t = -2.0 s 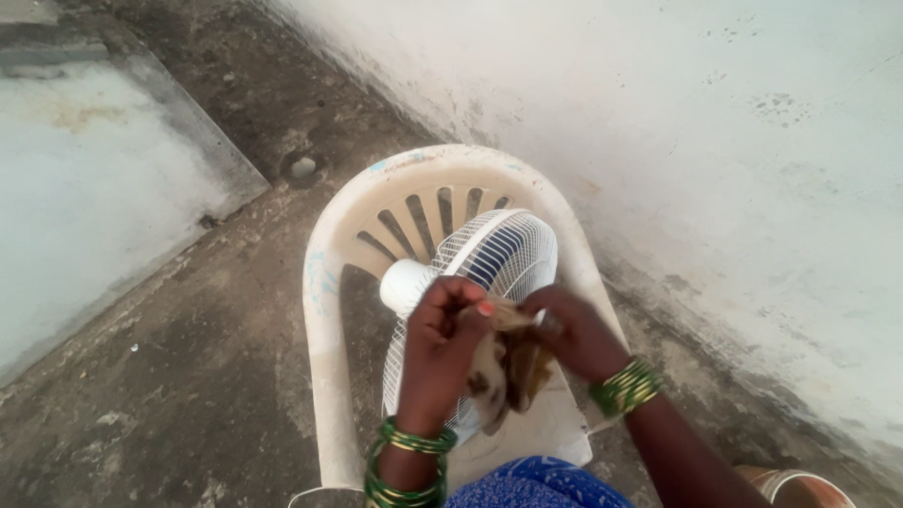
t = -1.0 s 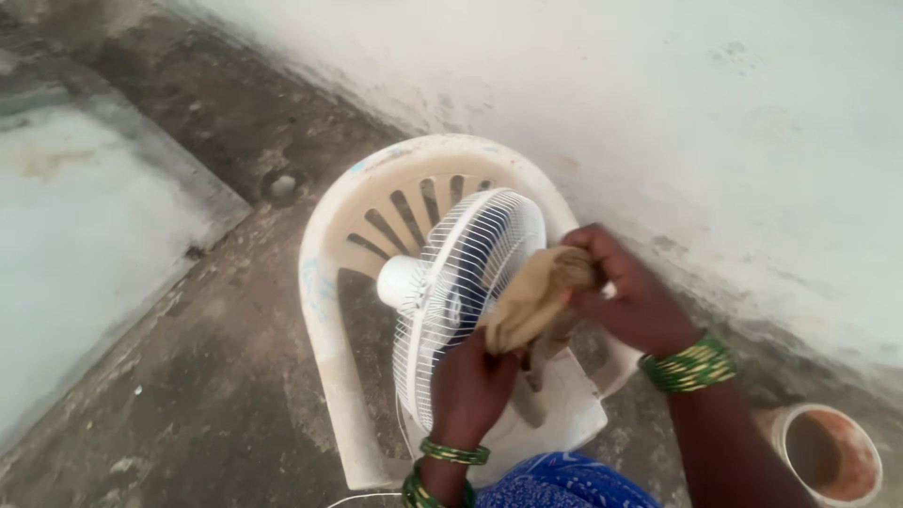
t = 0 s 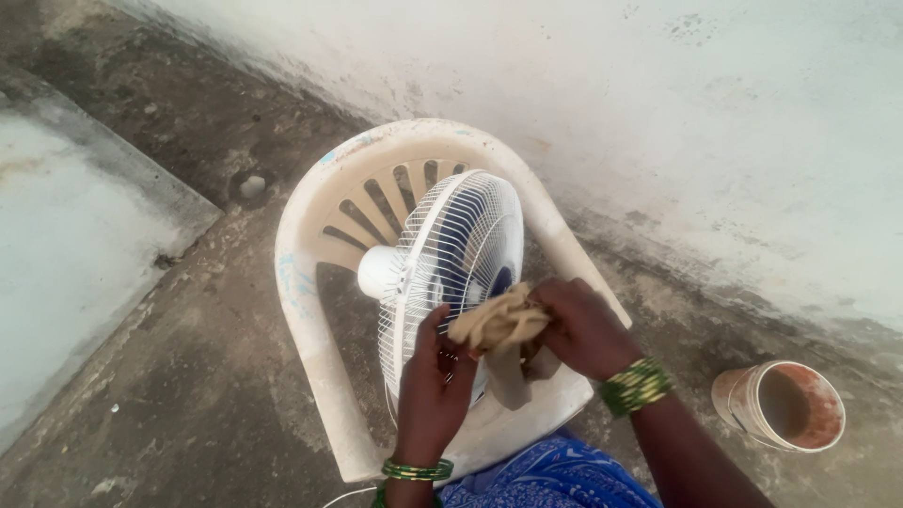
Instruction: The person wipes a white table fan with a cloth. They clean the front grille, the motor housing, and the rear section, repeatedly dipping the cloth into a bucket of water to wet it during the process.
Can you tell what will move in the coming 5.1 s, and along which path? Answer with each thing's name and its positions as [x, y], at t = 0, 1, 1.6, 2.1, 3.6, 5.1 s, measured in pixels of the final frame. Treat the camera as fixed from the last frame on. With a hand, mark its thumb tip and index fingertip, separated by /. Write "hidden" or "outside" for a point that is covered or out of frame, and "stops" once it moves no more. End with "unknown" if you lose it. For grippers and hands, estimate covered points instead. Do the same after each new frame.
beige cloth: [505, 327] [622, 325] [791, 351] outside outside outside
left hand: [472, 353]/[445, 304] [595, 368]/[584, 338] [756, 383]/[736, 371] [838, 391]/[829, 370] outside outside
right hand: [534, 331]/[532, 313] [648, 341]/[641, 316] [819, 369]/[816, 344] outside outside outside

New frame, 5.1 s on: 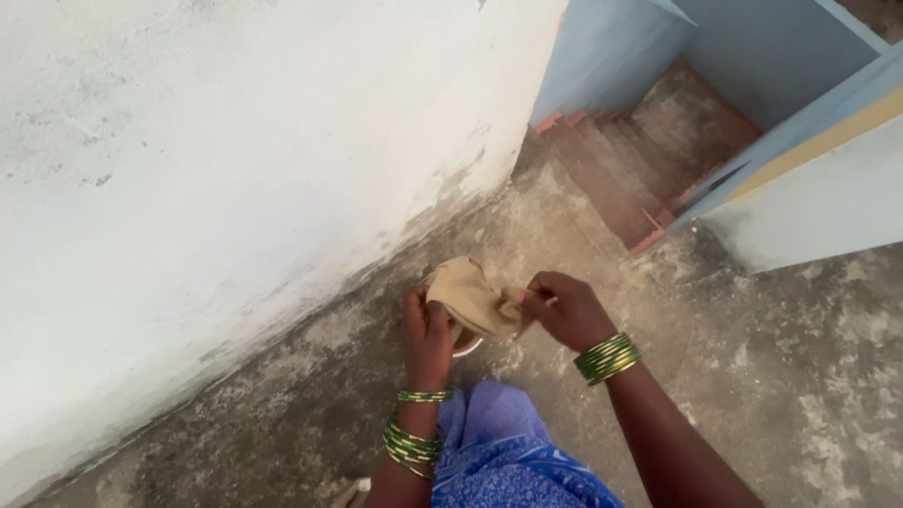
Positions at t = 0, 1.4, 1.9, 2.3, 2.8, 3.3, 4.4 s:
beige cloth: [471, 299] [495, 319] [476, 335] [482, 332] [503, 368] [490, 347] [489, 326]
left hand: [437, 299]/[441, 289] [501, 365]/[484, 337] [490, 355]/[485, 348] [480, 341]/[489, 350] [474, 338]/[482, 341] [466, 333]/[476, 339] [451, 330]/[473, 328]
right hand: [523, 301]/[530, 299] [511, 356]/[499, 342] [497, 366]/[494, 358] [492, 360]/[487, 348] [548, 401]/[534, 381] [523, 347]/[526, 350] [516, 307]/[495, 310]

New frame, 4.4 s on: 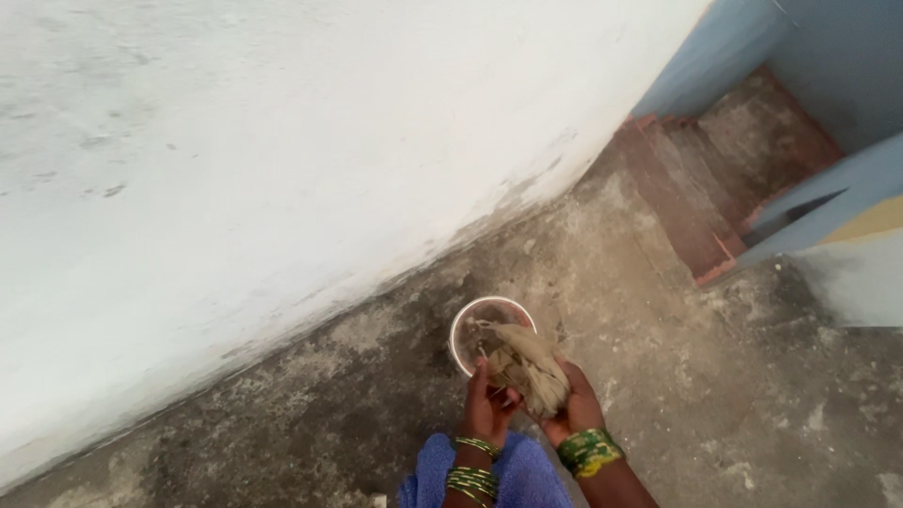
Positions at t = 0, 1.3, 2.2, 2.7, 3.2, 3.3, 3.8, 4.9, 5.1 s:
beige cloth: [525, 367] [522, 315] [545, 352] [545, 309] [544, 312] [544, 312] [543, 317] [544, 273] [537, 272]
left hand: [479, 361]/[503, 361] [531, 309]/[507, 292] [522, 288]/[542, 287] [559, 288]/[543, 274] [533, 269]/[519, 256] [533, 264]/[508, 244] [471, 188]/[593, 178] [570, 265]/[555, 252] [555, 262]/[539, 247]
right hand: [563, 356]/[535, 351] [506, 364]/[529, 313] [585, 337]/[521, 340] [520, 344]/[526, 333] [515, 315]/[524, 289] [511, 310]/[529, 272] [586, 286]/[493, 304] [529, 322]/[533, 314] [522, 312]/[526, 312]

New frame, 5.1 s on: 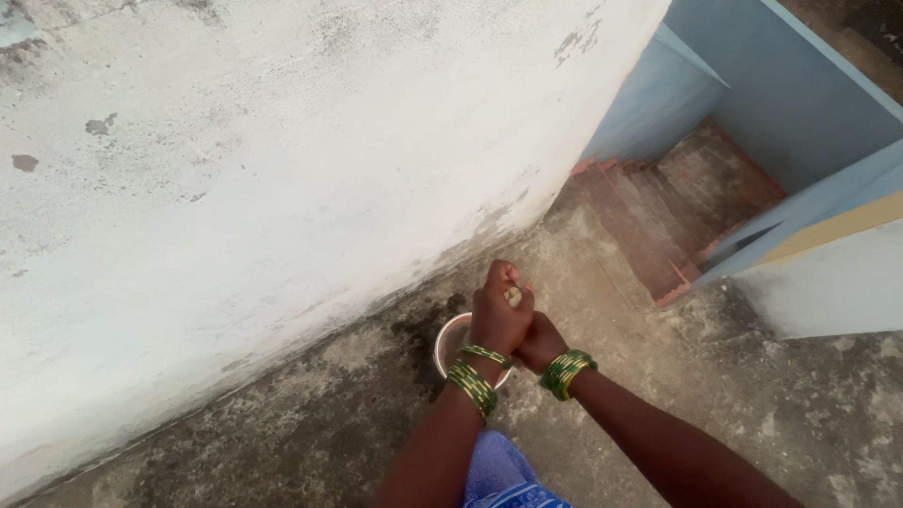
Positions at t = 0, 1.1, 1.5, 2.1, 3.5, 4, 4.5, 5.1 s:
beige cloth: [514, 298] [542, 331] [583, 345] [532, 298] [497, 286] [394, 349] [275, 450] outside
left hand: [529, 288]/[515, 274] [465, 222]/[588, 210] [629, 361]/[621, 352] [559, 290]/[548, 292] [501, 293]/[441, 286] [342, 360]/[350, 346] [292, 489]/[221, 475] outside
right hand: [500, 335]/[504, 335] [581, 335]/[512, 351] [577, 400]/[555, 366] [510, 326]/[510, 308] [495, 318]/[504, 283] [435, 328]/[424, 325] [293, 438]/[276, 433] [251, 383]/[243, 382]

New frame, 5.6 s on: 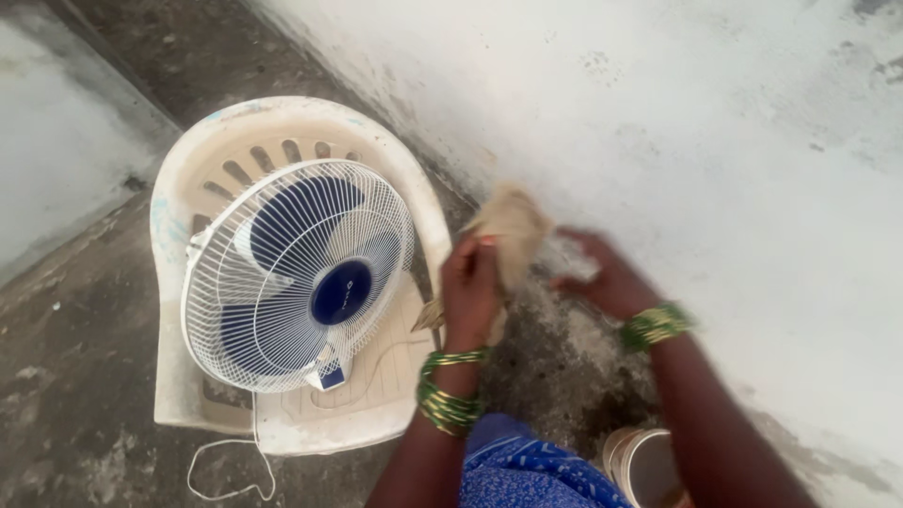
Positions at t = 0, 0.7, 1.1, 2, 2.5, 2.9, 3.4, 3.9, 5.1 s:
beige cloth: [502, 247] [495, 284] [503, 218] [238, 286] [232, 258] [136, 307] [91, 324] [132, 305] [330, 303]
white table fan with blue blades: [299, 277] [299, 277] [299, 277] [299, 277] [299, 277] [324, 250] [333, 254] [349, 272] [403, 282]
left hand: [488, 245]/[492, 234] [471, 240]/[464, 234] [404, 255]/[389, 232] [84, 265]/[77, 237] [205, 243]/[225, 226] [108, 325]/[102, 303] [25, 335]/[40, 314] [118, 313]/[129, 301] [388, 288]/[361, 269]
right hand: [560, 283]/[564, 241] [549, 247]/[540, 257] [623, 129]/[613, 126] [379, 147]/[374, 162] [195, 205]/[189, 207] [232, 174]/[236, 172] [232, 199]/[263, 199] [278, 227]/[287, 225] [392, 233]/[397, 210]

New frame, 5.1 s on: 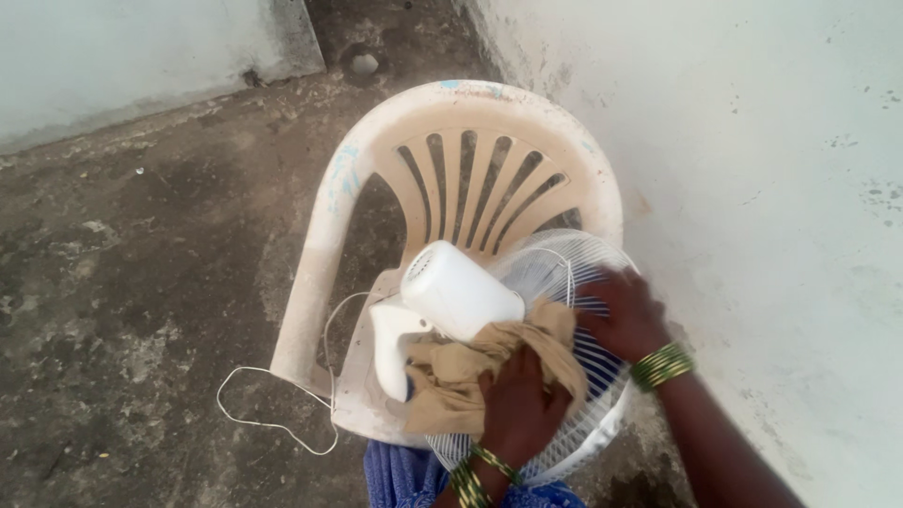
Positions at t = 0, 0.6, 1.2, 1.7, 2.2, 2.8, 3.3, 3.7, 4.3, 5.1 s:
beige cloth: [487, 370] [468, 349] [479, 332] [471, 332] [463, 342] [443, 361] [513, 366] [459, 370] [427, 388] [475, 355]
left hand: [564, 386]/[532, 345] [520, 352]/[521, 340] [535, 313]/[538, 315] [536, 303]/[533, 302] [500, 354]/[503, 355] [470, 391]/[466, 389] [563, 428]/[564, 390] [489, 407]/[485, 398] [460, 402]/[456, 391] [525, 370]/[519, 341]
right hand: [574, 314]/[584, 288] [586, 294]/[580, 278] [583, 293]/[575, 280] [581, 286]/[569, 280] [575, 282]/[566, 280] [575, 276]/[567, 278] [573, 274]/[570, 277] [577, 276]/[569, 278] [574, 274]/[567, 276] [567, 278]/[567, 275]

